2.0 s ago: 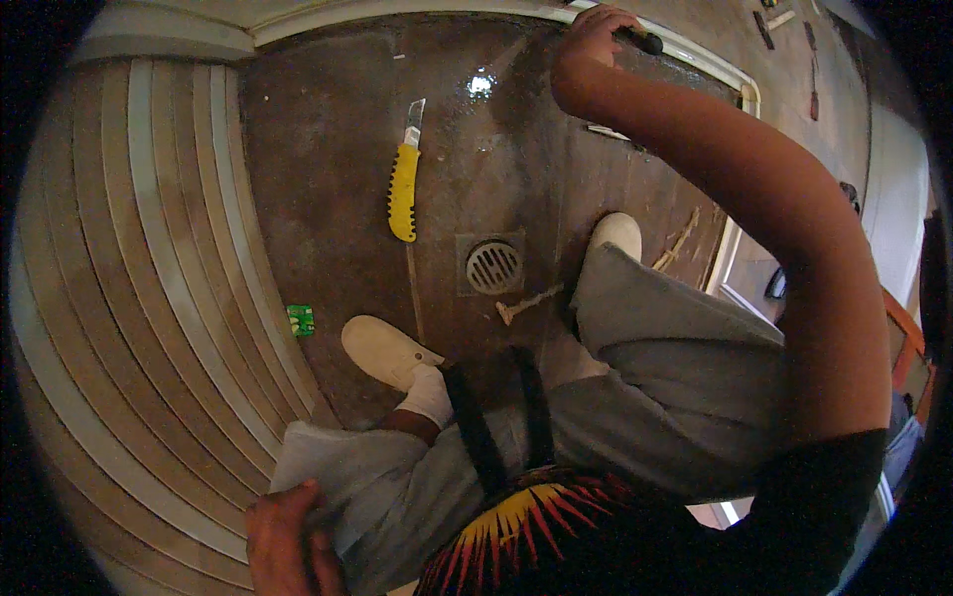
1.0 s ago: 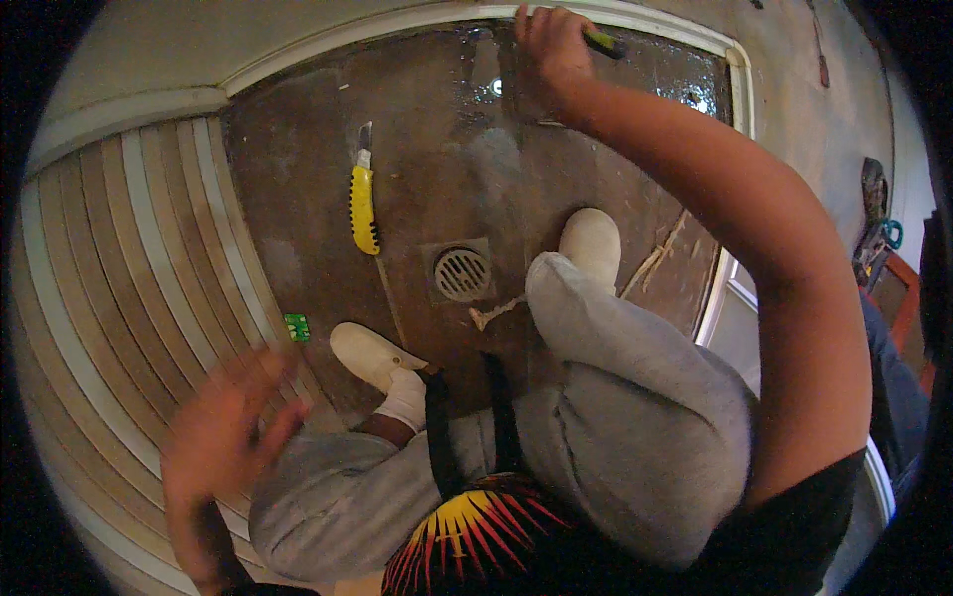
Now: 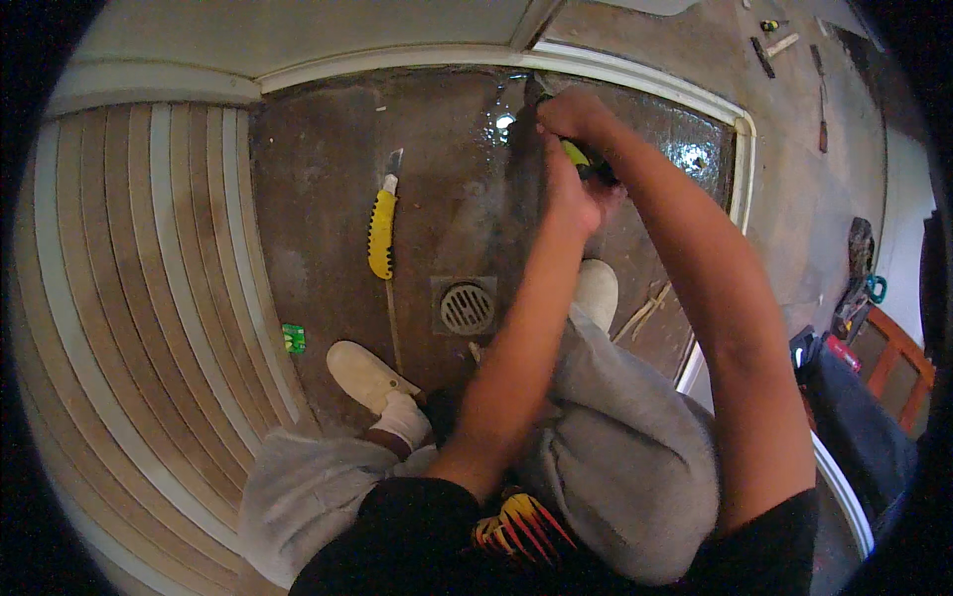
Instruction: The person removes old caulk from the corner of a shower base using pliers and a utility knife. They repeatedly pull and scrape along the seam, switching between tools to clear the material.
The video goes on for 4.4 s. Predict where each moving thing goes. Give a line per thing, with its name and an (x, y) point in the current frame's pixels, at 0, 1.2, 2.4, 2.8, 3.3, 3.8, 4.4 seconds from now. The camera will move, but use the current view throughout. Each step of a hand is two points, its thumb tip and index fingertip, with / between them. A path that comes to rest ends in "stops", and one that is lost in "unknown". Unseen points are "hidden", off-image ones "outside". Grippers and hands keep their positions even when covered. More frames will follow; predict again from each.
green and black cutting pliers: (567, 137) (544, 160) (561, 117) (567, 123) (576, 113) (584, 114) (593, 117)
left hand: (541, 129)/(592, 135) (554, 187)/(546, 196) (563, 159)/(574, 172) (569, 145)/(594, 160) (576, 151)/(600, 170) (589, 142)/(616, 155) (592, 136)/(624, 148)
right hand: (539, 121)/(549, 117) (538, 163)/(530, 163) (591, 113)/(596, 114) (577, 110)/(577, 122) (594, 99)/(603, 97) (591, 110)/(599, 115) (587, 108)/(590, 136)

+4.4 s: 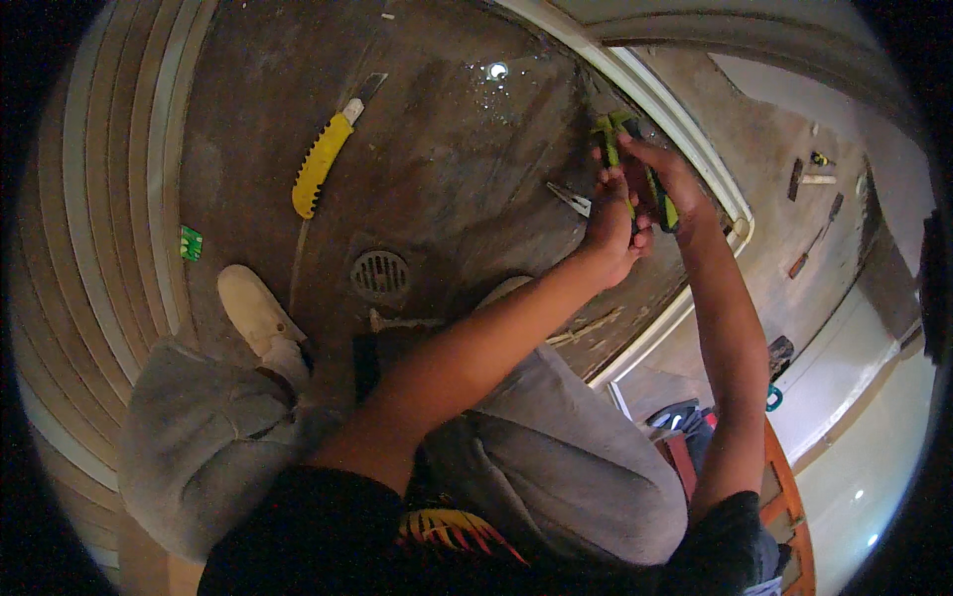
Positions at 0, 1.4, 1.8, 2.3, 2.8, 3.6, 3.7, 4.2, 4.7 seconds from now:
green and black cutting pliers: (622, 149) (570, 192) (586, 150) (609, 137) (604, 147) (592, 160) (591, 160) (570, 178) (540, 161)
left hand: (609, 165)/(632, 196) (545, 201)/(551, 238) (554, 180)/(556, 213) (593, 155)/(609, 194) (590, 162)/(601, 199) (576, 170)/(582, 178) (574, 171)/(581, 182) (549, 179)/(558, 204) (514, 191)/(502, 212)
right hand: (625, 138)/(605, 163) (567, 193)/(555, 203) (617, 170)/(621, 162) (627, 150)/(622, 140) (617, 135)/(582, 146) (605, 150)/(576, 143) (603, 152)/(576, 144) (581, 169)/(553, 163) (541, 150)/(521, 157)

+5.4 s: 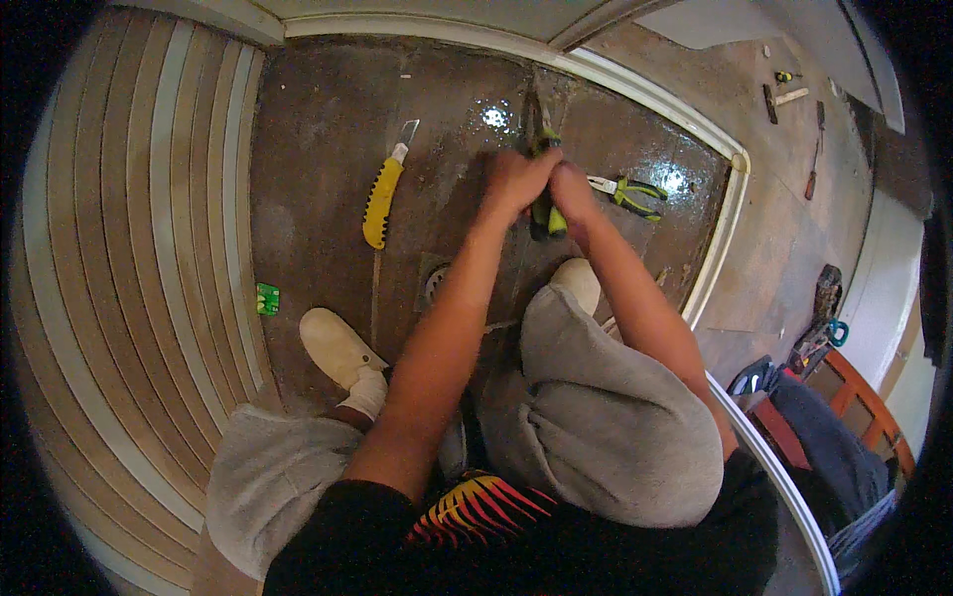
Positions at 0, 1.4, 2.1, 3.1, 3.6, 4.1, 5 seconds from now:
green and black cutting pliers: (546, 156) (411, 119) (535, 129) (564, 152) (598, 132) (585, 125) (563, 114)
strip of old caulk: (535, 80) (373, 52) (429, 80) stops
left hand: (552, 150)/(536, 170) (409, 102)/(420, 120) (512, 144)/(516, 166) (543, 157)/(543, 178) (574, 130)/(566, 151) (561, 121)/(551, 143) (533, 115)/(514, 143)
right hand: (538, 165)/(526, 176) (393, 133)/(393, 146) (555, 145)/(548, 143) (566, 155)/(546, 161) (605, 146)/(578, 144) (593, 147)/(571, 143) (594, 130)/(577, 139)

